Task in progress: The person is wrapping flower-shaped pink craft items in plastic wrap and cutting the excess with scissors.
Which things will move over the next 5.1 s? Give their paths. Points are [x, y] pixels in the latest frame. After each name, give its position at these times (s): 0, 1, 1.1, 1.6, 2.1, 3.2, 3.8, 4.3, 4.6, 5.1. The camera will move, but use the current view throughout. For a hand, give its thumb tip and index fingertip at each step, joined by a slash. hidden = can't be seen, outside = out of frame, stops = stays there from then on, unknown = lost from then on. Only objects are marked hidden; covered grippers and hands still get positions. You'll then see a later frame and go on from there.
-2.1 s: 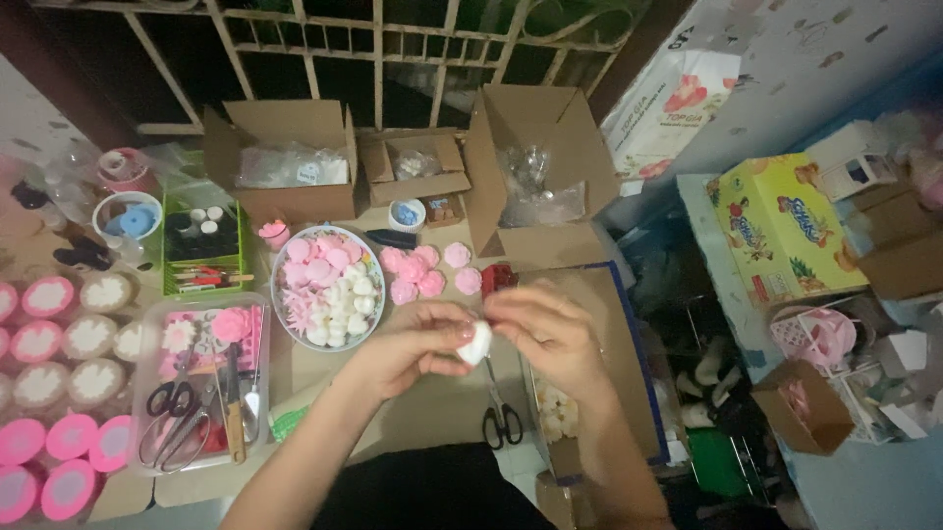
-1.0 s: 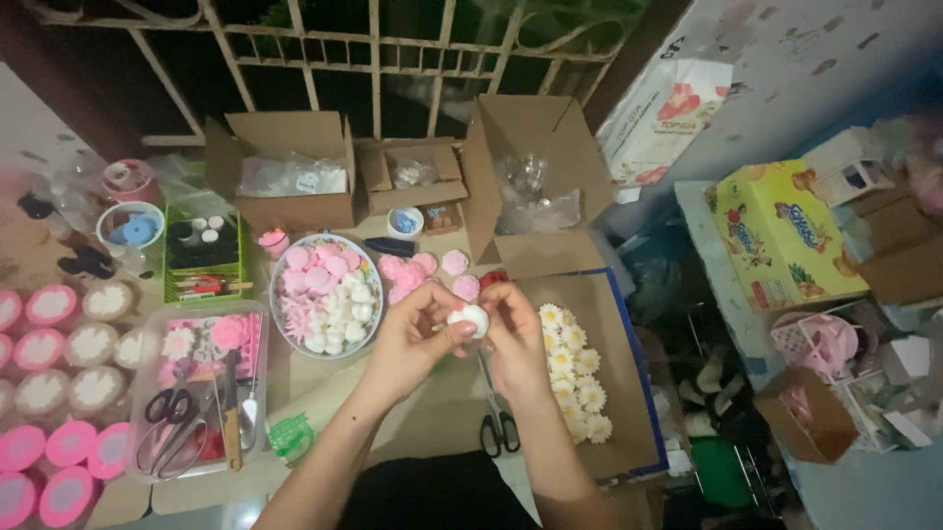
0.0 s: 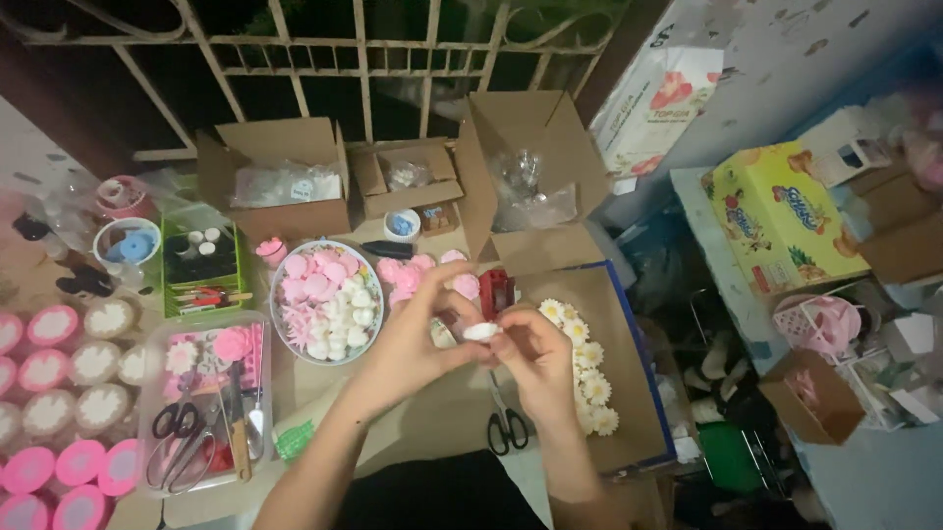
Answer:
small white flower piece: [480, 331] [462, 321] [461, 319] [454, 322] [438, 312] [446, 332] [446, 342] hidden hidden hidden
plastic wrap roll with green print: [327, 421] [327, 421] [327, 421] [327, 421] [327, 421] [327, 421] [327, 421] [327, 421] [319, 355] [349, 403]
left hand: [484, 351]/[474, 272] [461, 331]/[434, 272] [459, 330]/[437, 274] [454, 329]/[448, 276] [434, 318]/[438, 303] [439, 335]/[443, 317] [448, 348]/[446, 332] [354, 319]/[347, 308] [321, 334]/[312, 329] [304, 437]/[297, 444]
right hand: [495, 339]/[499, 327] [488, 298]/[496, 300] [486, 292]/[494, 294] [468, 310]/[457, 313] [456, 324]/[453, 309] [464, 324]/[464, 316] [463, 359]/[456, 347] [471, 369]/[474, 362] [446, 334]/[451, 332] [465, 356]/[462, 352]

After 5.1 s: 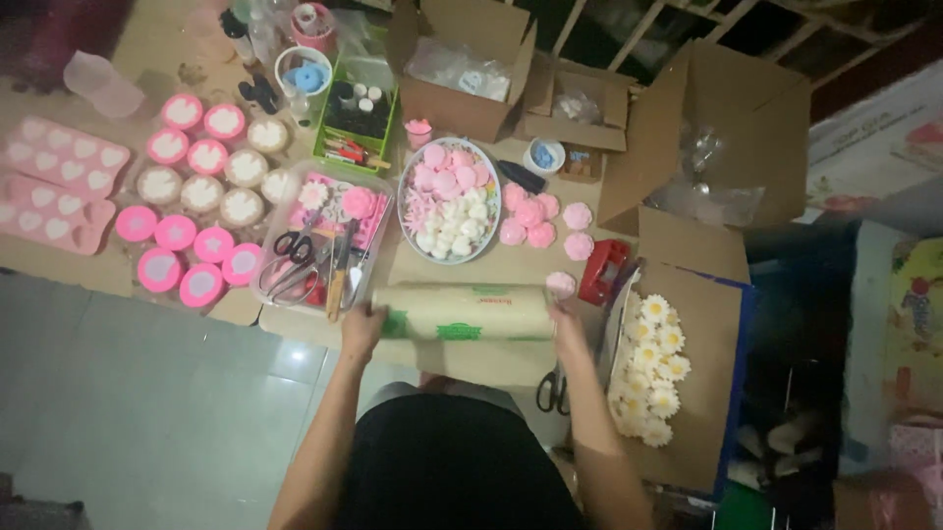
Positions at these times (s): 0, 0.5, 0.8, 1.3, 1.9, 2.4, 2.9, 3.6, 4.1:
plastic wrap roll with green print: [461, 312] [471, 342] [450, 331] [404, 302] [424, 313] [442, 311] [444, 312] [464, 301] [493, 324]
left hand: [383, 308]/[375, 310] [397, 301]/[394, 291] [399, 299]/[390, 288] [405, 285]/[401, 258] [441, 283]/[443, 278] [425, 279]/[430, 275] [401, 275]/[405, 271] [393, 276]/[402, 275] [426, 261]/[431, 263]
right hand: [549, 305]/[547, 300] [507, 342]/[510, 327] [460, 307]/[464, 304] [473, 301]/[476, 303] [475, 293]/[476, 296] [456, 302]/[459, 298] [458, 305]/[460, 302] [535, 311]/[562, 311] [534, 345]/[525, 344]

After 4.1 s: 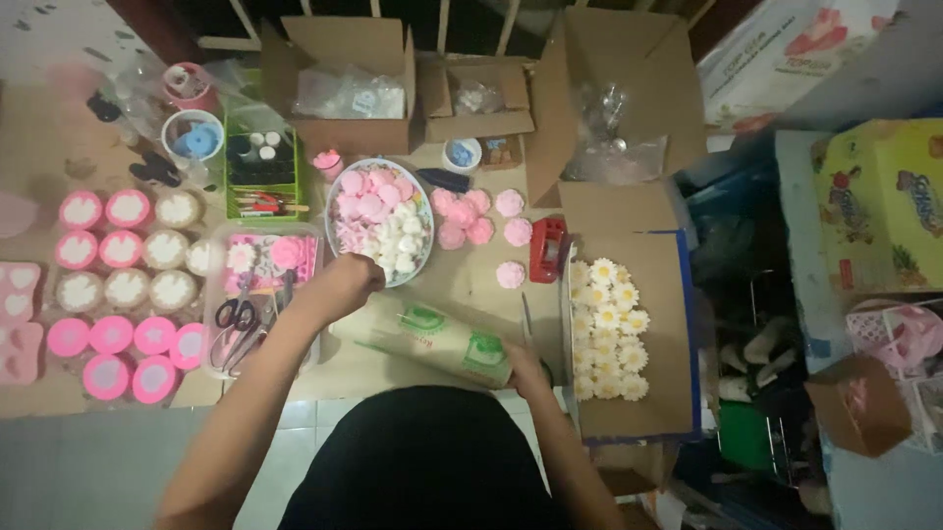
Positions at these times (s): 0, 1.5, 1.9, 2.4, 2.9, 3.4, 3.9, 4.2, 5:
plastic wrap roll with green print: [435, 339] [417, 352] [412, 350] [407, 348] [412, 342] [411, 341] [421, 339] [421, 337] [430, 341]
pink flower piece: [510, 274] [428, 292] [419, 316] [405, 321] [399, 271] [381, 298] stops
left hand: [371, 286]/[377, 286] [360, 303]/[363, 299] [359, 301]/[363, 298] [356, 298]/[361, 297] [362, 288]/[372, 282] [363, 275]/[372, 274] [375, 273]/[381, 271] [380, 290]/[386, 275] [384, 286]/[389, 284]
right hand: [507, 334]/[499, 335] [412, 326]/[429, 253] [406, 362]/[425, 269] [425, 329]/[410, 273] [403, 273]/[398, 253] [389, 285]/[376, 277] [383, 320]/[392, 258] [386, 313]/[383, 284] [528, 350]/[535, 339]

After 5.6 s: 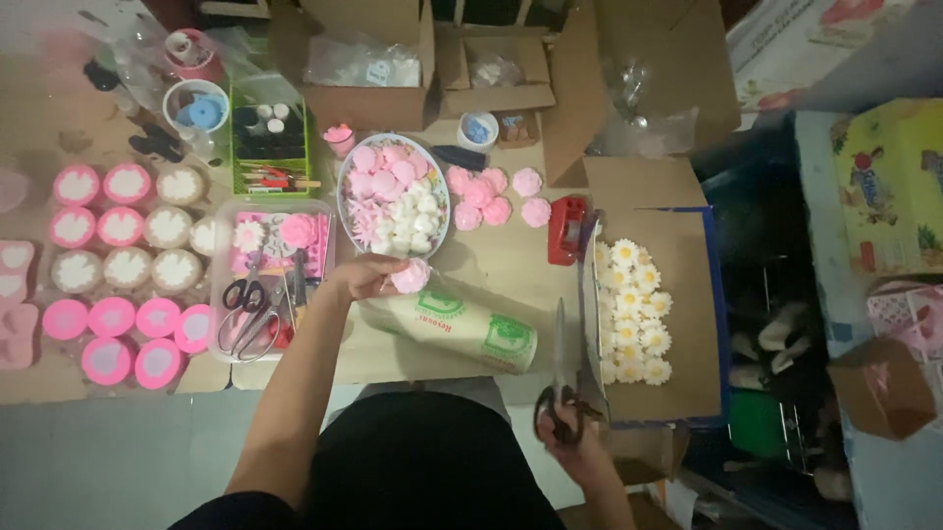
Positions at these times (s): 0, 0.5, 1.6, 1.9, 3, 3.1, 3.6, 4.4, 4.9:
pink flower piece: [410, 274] [413, 278] [415, 270] [414, 265] [451, 196] [469, 198] [544, 215] [563, 239] [569, 275]
black-handled scissors: [560, 380] [459, 340] [465, 335] [473, 328] [565, 334] [565, 330] [593, 353] stops
left hand: [406, 261]/[418, 265] [408, 265]/[419, 267] [409, 259]/[419, 258] [407, 255]/[419, 254] [428, 183]/[449, 180] [446, 177]/[469, 177] [521, 189]/[541, 191] [554, 215]/[571, 218] [562, 237]/[586, 244]
right hand: [555, 403]/[557, 402] [480, 330]/[446, 370] [494, 353]/[507, 319] [500, 346]/[506, 318] [551, 345]/[570, 347] [548, 345]/[566, 346] [588, 272]/[572, 258] [571, 240]/[585, 230] [600, 249]/[609, 232]

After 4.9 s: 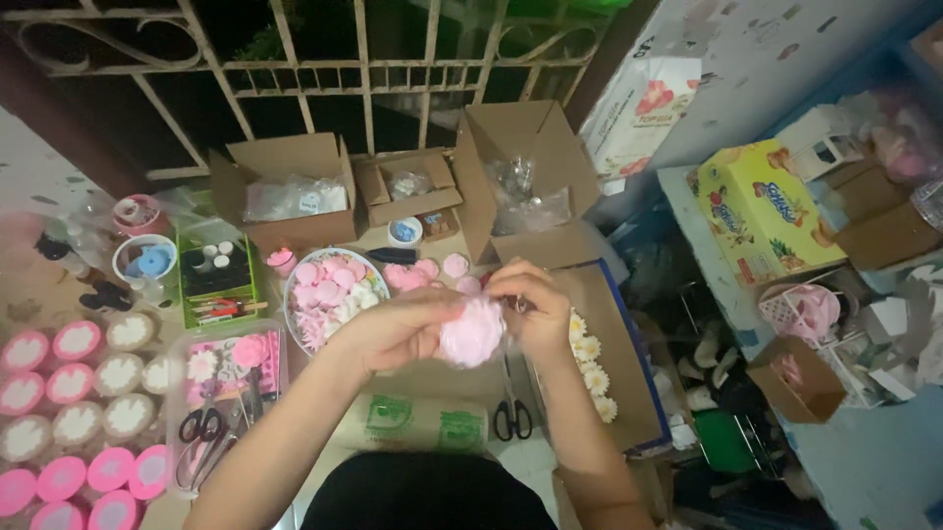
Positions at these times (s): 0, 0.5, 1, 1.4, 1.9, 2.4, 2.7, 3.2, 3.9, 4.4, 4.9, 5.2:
pink flower piece: [471, 331] [475, 340] [483, 310] [482, 310] [491, 289] [501, 302] [503, 333] [495, 280] [456, 288] [453, 291] [462, 282] [434, 291]
left hand: [456, 302]/[482, 305] [457, 306]/[486, 313] [470, 308]/[486, 288] [471, 311]/[487, 286] [491, 298]/[503, 269] [494, 301]/[512, 279] [499, 336]/[521, 304] [512, 298]/[479, 229] [408, 278]/[438, 253] [394, 256]/[444, 281] [434, 238]/[449, 266] [393, 238]/[426, 276]
right hand: [493, 306]/[491, 291] [499, 327]/[492, 309] [519, 337]/[523, 321] [536, 311]/[540, 306] [501, 288]/[508, 278] [505, 293]/[494, 277] [498, 321]/[494, 279] [492, 310]/[503, 287] [463, 305]/[482, 288] [488, 286]/[497, 288] [472, 254]/[474, 261] [492, 269]/[480, 268]

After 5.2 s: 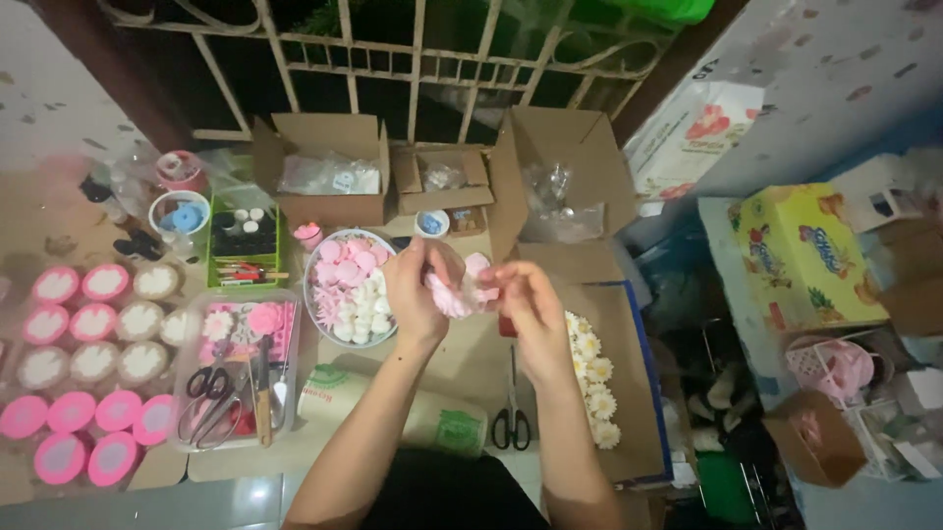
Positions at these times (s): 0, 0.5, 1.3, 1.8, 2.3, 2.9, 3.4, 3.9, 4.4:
pink flower piece: [449, 296] [443, 306] [448, 304] [424, 296] [432, 306] [442, 315] [454, 302] [468, 330] [450, 375]
left hand: [416, 238]/[444, 280] [409, 252]/[440, 292] [446, 262]/[453, 247] [388, 233]/[406, 284] [405, 230]/[425, 283] [418, 237]/[439, 295] [441, 255]/[456, 261] [455, 286]/[474, 313] [437, 344]/[453, 351]
right hand: [511, 281]/[499, 279] [479, 308]/[486, 308] [461, 284]/[466, 288] [473, 299]/[480, 291] [442, 350]/[463, 319] [469, 313]/[480, 306] [465, 289]/[471, 293] [466, 333]/[448, 336] [450, 388]/[445, 341]

